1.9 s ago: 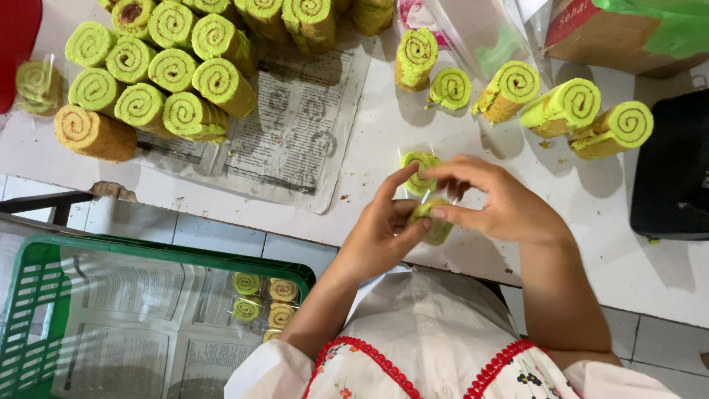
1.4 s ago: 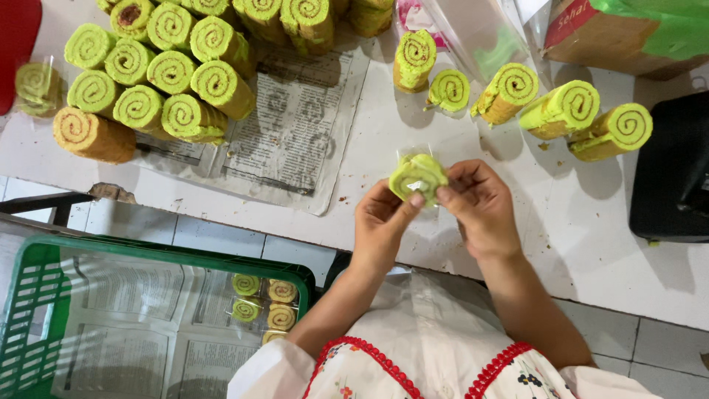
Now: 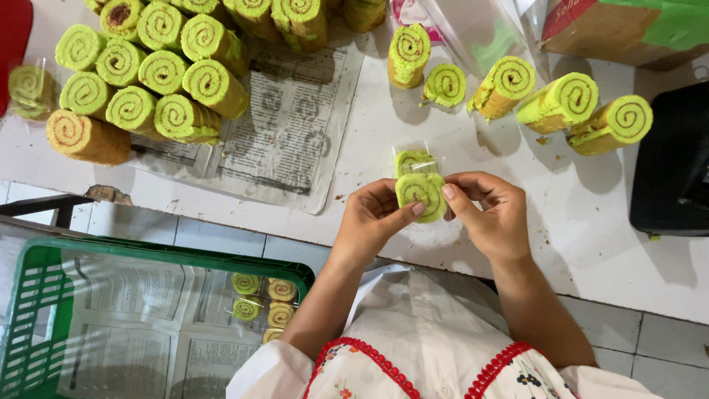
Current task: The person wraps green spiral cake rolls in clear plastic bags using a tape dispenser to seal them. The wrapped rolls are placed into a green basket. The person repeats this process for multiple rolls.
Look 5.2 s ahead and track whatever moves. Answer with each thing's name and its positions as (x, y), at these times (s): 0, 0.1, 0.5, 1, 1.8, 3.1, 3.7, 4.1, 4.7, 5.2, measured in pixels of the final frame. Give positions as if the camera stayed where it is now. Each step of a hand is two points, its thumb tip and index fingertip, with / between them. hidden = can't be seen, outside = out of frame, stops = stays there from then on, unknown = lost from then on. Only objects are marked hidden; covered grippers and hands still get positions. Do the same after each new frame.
green spiral cake slice in clear plastic: (421, 196) (420, 196) (421, 196) (458, 202) (493, 189) (461, 226) (422, 169) (417, 164) stops
clear plastic wrapper: hidden hidden hidden hidden hidden hidden hidden hidden (466, 25) (480, 89)
left hand: (430, 209)/(420, 195) (430, 208)/(420, 194) (428, 203)/(420, 191) (457, 198)/(451, 194) (483, 189)/(481, 187) (451, 223)/(464, 212) (408, 173)/(385, 147) (404, 173)/(385, 146) (387, 158)/(382, 135) (349, 161)/(390, 141)
right hand: (444, 188)/(443, 185) (444, 188)/(442, 185) (444, 192)/(442, 187) (499, 198)/(483, 193) outside (485, 239)/(479, 148) (431, 163)/(437, 164) (495, 78)/(500, 84) (506, 35)/(499, 35) (493, 89)/(458, 87)

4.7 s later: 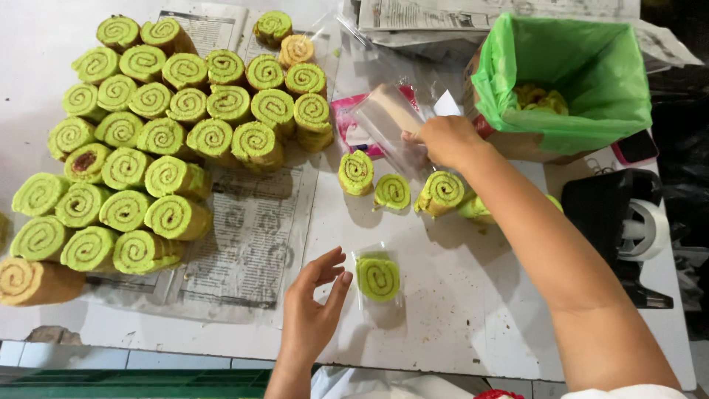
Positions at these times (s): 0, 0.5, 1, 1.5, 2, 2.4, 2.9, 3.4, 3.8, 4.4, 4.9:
green spiral cake slice: (392, 191) (392, 191) (392, 191) (389, 184) (395, 280) (386, 318) (384, 319) (379, 306) (372, 299) (363, 303) (372, 315)
clear plastic wrapper: (404, 139) (418, 220) (338, 276) (309, 264) (337, 290) (361, 330) (370, 327) (378, 312) (376, 302) (375, 293) (379, 307)
left hand: (347, 275)/(340, 251) (308, 298)/(347, 264) (315, 303)/(330, 276) (293, 303)/(296, 264) (324, 310)/(335, 274) (340, 347)/(372, 290) (276, 306)/(371, 294) (361, 316)/(367, 282) (360, 306)/(361, 283) (353, 306)/(340, 273) (373, 322)/(336, 283)
right hand: (438, 145)/(433, 144) (429, 217)/(399, 222) (414, 248)/(382, 226) (396, 203)/(399, 171) (408, 304)/(384, 259) (397, 335)/(371, 293) (385, 348)/(380, 285) (381, 329)/(379, 283) (380, 351)/(388, 275) (412, 288)/(409, 301) (387, 328)/(399, 337)

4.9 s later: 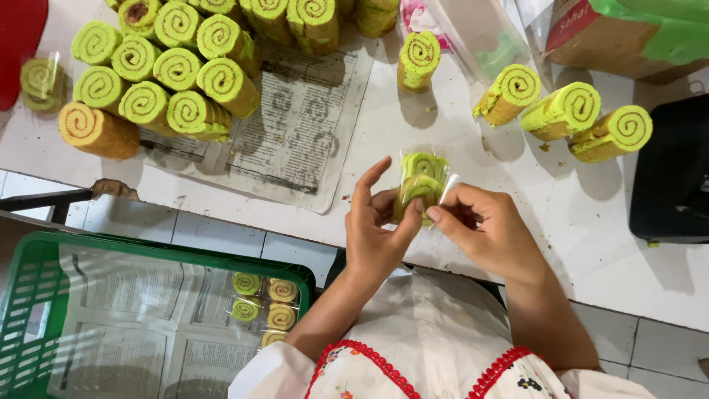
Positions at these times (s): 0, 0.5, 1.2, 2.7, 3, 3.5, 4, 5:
green spiral cake slice: (418, 197) (425, 214) (433, 191) (524, 221) (522, 211) (499, 206) (476, 200) (476, 165)
clear plastic wrapper: (425, 191) (425, 210) (435, 191) (544, 218) (543, 209) (508, 205) (481, 200) (478, 165)
left hand: (416, 206)/(383, 163) (417, 214)/(399, 166) (439, 206)/(427, 187) (497, 220)/(495, 209) (495, 212)/(490, 203) (481, 209)/(469, 196) (469, 206)/(452, 197) (421, 178)/(411, 150)
right hand: (433, 210)/(442, 223) (454, 235)/(444, 202) (440, 204)/(459, 189) (697, 217)/(690, 218) (702, 239)/(700, 250) (701, 262)/(704, 254) (507, 229)/(523, 151) (486, 168)/(489, 176)

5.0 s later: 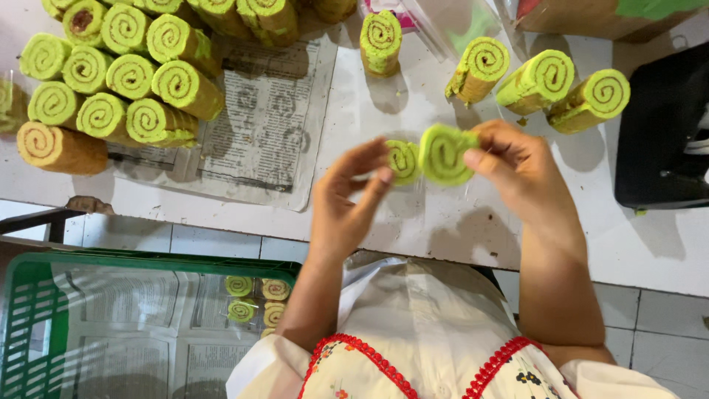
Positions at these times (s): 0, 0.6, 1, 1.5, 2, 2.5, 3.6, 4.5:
green spiral cake slice: (448, 154) (406, 162) (407, 169) (246, 308) (257, 319) (247, 330) (229, 340) (229, 340)
clear plastic wrapper: (448, 154) (406, 160) (406, 167) (243, 307) (256, 318) (246, 329) (229, 340) (229, 340)
left hand: (394, 172)/(383, 142) (407, 172)/(377, 148) (412, 185)/(376, 145) (246, 325)/(240, 306) (253, 324)/(245, 328) (232, 334)/(235, 346) (363, 199)/(366, 179) (324, 161)/(332, 147)
right hand: (462, 154)/(467, 161) (416, 160)/(421, 162) (428, 170)/(420, 153) (266, 304)/(246, 279) (302, 279)/(298, 256) (310, 296)/(301, 257) outside outside

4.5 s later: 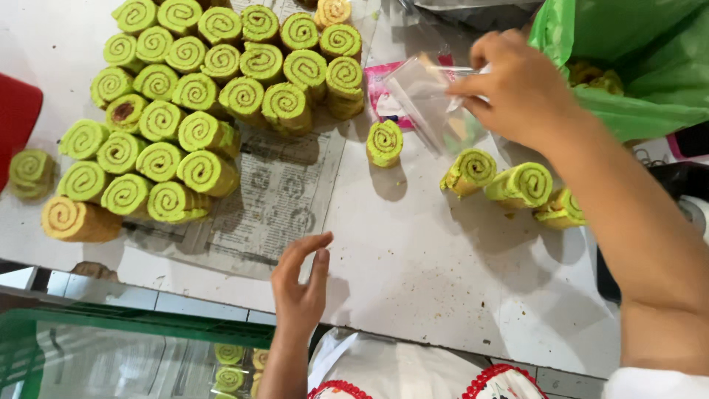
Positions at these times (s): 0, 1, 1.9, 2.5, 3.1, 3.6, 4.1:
green spiral cake slice: (384, 139) (386, 134) (373, 290) (372, 286) (364, 281) (373, 282) (375, 288)
clear plastic wrapper: (443, 86) (295, 244) (346, 295) (363, 278) (390, 272) (375, 282) (376, 288)
left hand: (322, 251)/(330, 238) (269, 276)/(276, 248) (314, 278)/(360, 266) (371, 283)/(361, 247) (364, 284)/(344, 247) (381, 286)/(349, 245) (370, 289)/(352, 247)
right hand: (465, 97)/(448, 88) (369, 153)/(404, 130) (403, 288)/(354, 296) (395, 295)/(357, 250) (422, 271)/(420, 288) (374, 305)/(388, 311) (388, 317)/(389, 308)

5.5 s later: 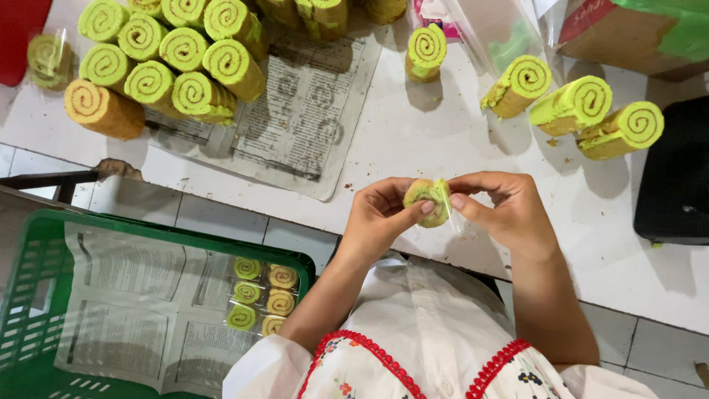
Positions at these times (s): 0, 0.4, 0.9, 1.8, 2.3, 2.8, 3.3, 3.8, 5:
green spiral cake slice: (428, 203) (432, 201) (440, 197) (472, 194) (467, 206) (470, 225) (454, 217) (432, 166) hidden
clear plastic wrapper: (438, 206) (436, 201) (443, 197) (471, 192) (465, 206) (469, 219) (456, 215) (432, 166) hidden
left hand: (442, 208)/(432, 190) (445, 200)/(436, 187) (448, 197)/(439, 185) (473, 190)/(475, 179) (476, 205)/(475, 195) (478, 227)/(478, 221) (465, 224)/(462, 201) (360, 165)/(352, 144) (330, 156)/(423, 143)
right hand: (449, 200)/(447, 186) (453, 196)/(453, 186) (503, 185)/(496, 176) (689, 236)/(688, 241) (673, 251)/(696, 220) (486, 238)/(502, 148) (469, 232)/(478, 173) (458, 122)/(460, 97) (438, 158)/(413, 170)

